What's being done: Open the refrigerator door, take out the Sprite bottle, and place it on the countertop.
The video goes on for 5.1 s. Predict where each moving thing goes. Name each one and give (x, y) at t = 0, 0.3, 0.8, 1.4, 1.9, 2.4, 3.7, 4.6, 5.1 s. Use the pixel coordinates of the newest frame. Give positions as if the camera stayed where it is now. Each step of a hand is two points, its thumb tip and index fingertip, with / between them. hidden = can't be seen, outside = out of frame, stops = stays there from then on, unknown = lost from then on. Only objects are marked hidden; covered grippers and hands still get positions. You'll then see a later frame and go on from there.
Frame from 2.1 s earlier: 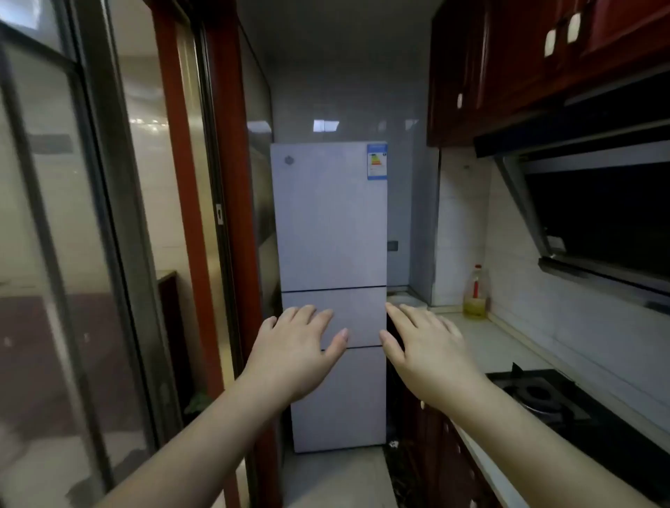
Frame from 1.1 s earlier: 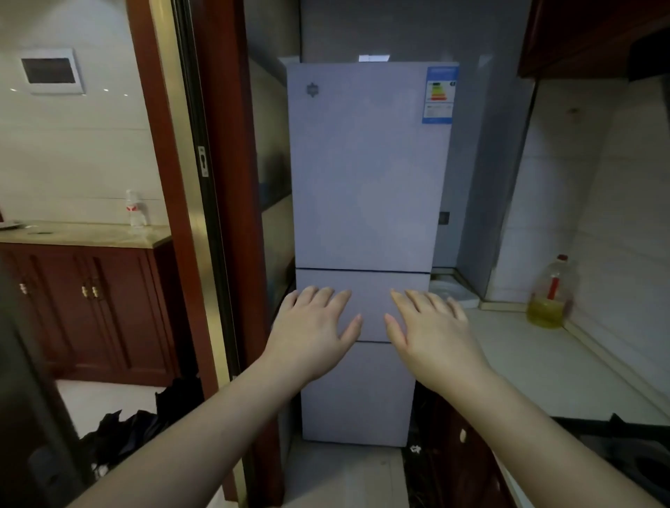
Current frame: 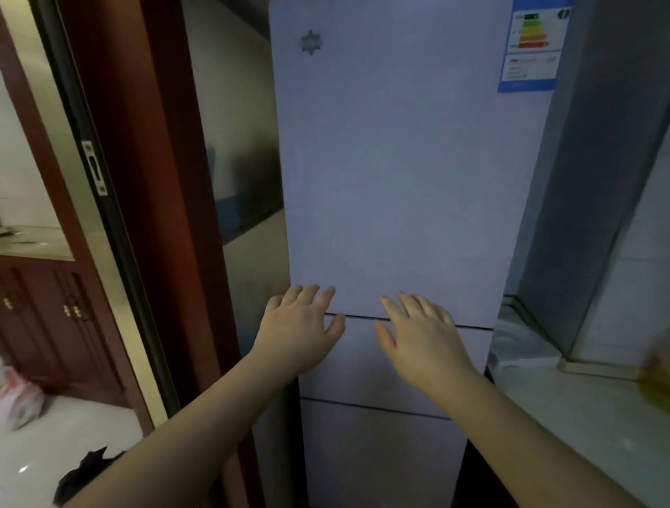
upper refrigerator door: (408, 162) (408, 162) (408, 162) (408, 162) (404, 169) (409, 160) (452, 181) (570, 200) (579, 196)
left hand: (342, 308)/(332, 278) (324, 294)/(314, 269) (308, 269)/(301, 248) (308, 261)/(291, 259) (310, 257)/(298, 254) (306, 268)/(292, 268) (367, 440)/(376, 405) (488, 473)/(485, 429) outside/(602, 464)
right hand: (378, 320)/(383, 291) (359, 293)/(365, 280) (321, 265)/(324, 248) (308, 247)/(309, 230) (319, 263)/(316, 239) (310, 271)/(304, 241) (377, 378)/(430, 327) outside outside

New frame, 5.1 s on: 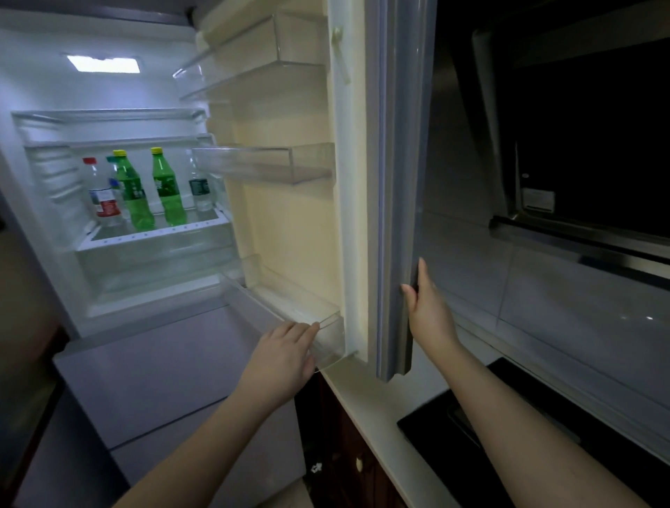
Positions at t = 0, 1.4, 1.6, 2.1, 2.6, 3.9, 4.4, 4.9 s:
upper refrigerator door: (298, 173) (320, 181) stops
left hand: (309, 359)/(311, 336) (225, 307)/(214, 282) (201, 296)/(189, 277) (147, 257)/(141, 241) (130, 244)/(124, 234) (139, 213)/(119, 211) (139, 220)/(117, 210) (151, 211)/(129, 206)
right hand: (405, 281)/(423, 254) (256, 282)/(257, 270) (226, 272)/(227, 259) (170, 244)/(174, 232) (150, 230)/(155, 219) (117, 181)/(128, 160) (114, 183)/(134, 159) (107, 185)/(122, 165)

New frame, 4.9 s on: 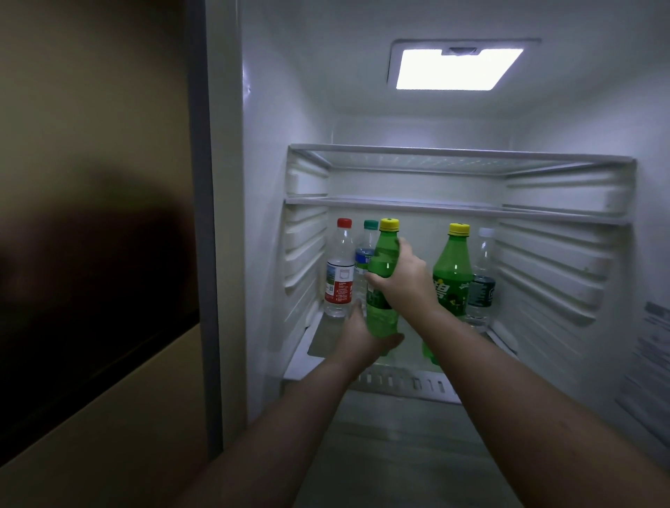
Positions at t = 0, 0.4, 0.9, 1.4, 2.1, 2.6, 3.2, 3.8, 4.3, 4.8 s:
green Sprite bottle with yellow cap: (383, 288) (383, 297) (389, 320) (387, 398) hidden hidden hidden hidden hidden hidden
left hand: (409, 333)/(372, 305) (399, 333)/(387, 323) (396, 369)/(384, 350) (373, 481)/(371, 435) unknown
right hand: (362, 274)/(392, 243) (363, 277)/(393, 243) (366, 301)/(399, 258) (348, 375)/(408, 305) unknown

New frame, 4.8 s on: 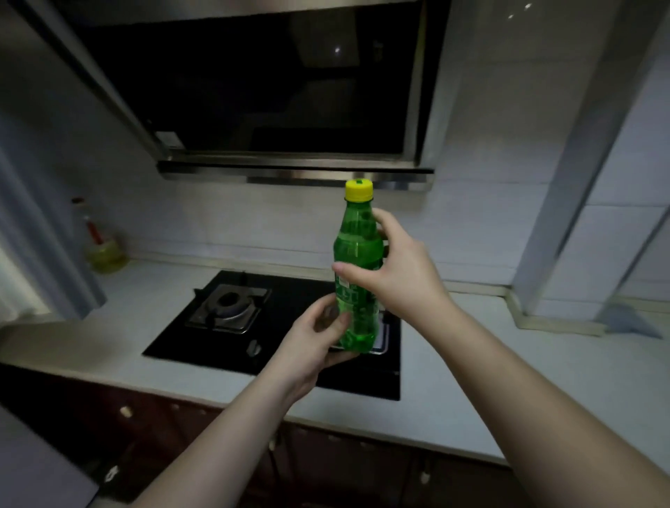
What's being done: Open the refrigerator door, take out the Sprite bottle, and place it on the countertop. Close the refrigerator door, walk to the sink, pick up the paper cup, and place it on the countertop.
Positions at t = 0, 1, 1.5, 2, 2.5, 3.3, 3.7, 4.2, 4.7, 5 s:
green Sprite bottle with yellow cap: (358, 269) (500, 311) (471, 326) (457, 339) (456, 348) stops
left hand: (349, 312)/(348, 298) (486, 338)/(486, 323) (462, 351)/(467, 342) (451, 365)/(451, 351) (451, 368)/(447, 355) (458, 370)/(441, 359) (468, 393)/(440, 367) (433, 425)/(401, 413) outside outside
right hand: (332, 268)/(359, 211) (497, 301)/(518, 271) (466, 319)/(479, 295) (454, 333)/(462, 314) (457, 344)/(461, 322) (470, 350)/(470, 335) (484, 388)/(476, 379) (452, 418)/(446, 412) (376, 493)/(358, 467) outside

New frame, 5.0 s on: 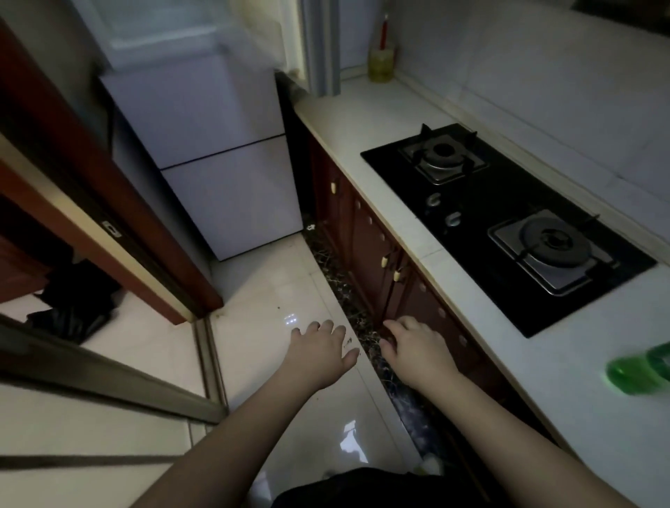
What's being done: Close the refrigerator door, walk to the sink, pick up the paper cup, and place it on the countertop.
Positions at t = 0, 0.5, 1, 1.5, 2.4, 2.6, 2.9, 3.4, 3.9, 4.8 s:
upper refrigerator door: (288, 42) (288, 42) (288, 42) (288, 42) outside outside outside outside outside outside
left hand: (355, 346)/(338, 328) (337, 282)/(320, 267) (338, 191)/(324, 178) (303, 117)/(293, 108) (292, 65)/(281, 42) (288, 62)/(277, 36) (281, 66)/(263, 41) (230, 62)/(208, 49) (185, 54)/(171, 51) (128, 49)/(81, 2)
right hand: (381, 336)/(384, 315) (351, 280)/(352, 262) (347, 193)/(345, 178) (313, 133)/(315, 118) (298, 46)/(308, 16) (300, 47)/(294, 20) (286, 56)/(270, 25) (239, 61)/(219, 35) (200, 44)/(182, 19) (139, 30)/(129, 6)

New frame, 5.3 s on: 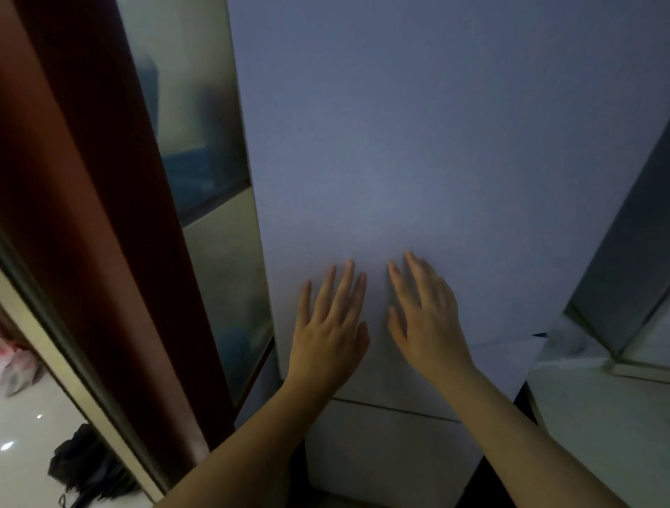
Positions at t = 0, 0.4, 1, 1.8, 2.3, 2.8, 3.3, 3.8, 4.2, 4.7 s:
upper refrigerator door: (434, 157) (430, 150) (445, 146) (445, 144) (445, 144) (445, 144) (445, 144) (445, 144) hidden hidden
left hand: (358, 324)/(355, 277) (351, 288)/(346, 249) (360, 263)/(351, 227) (377, 277)/(357, 265) (370, 351)/(360, 311) (493, 493)/(474, 398) outside unknown
right hand: (394, 309)/(395, 265) (385, 291)/(383, 245) (380, 281)/(379, 238) (394, 292)/(391, 263) (395, 356)/(401, 315) (519, 504)/(531, 434) unknown

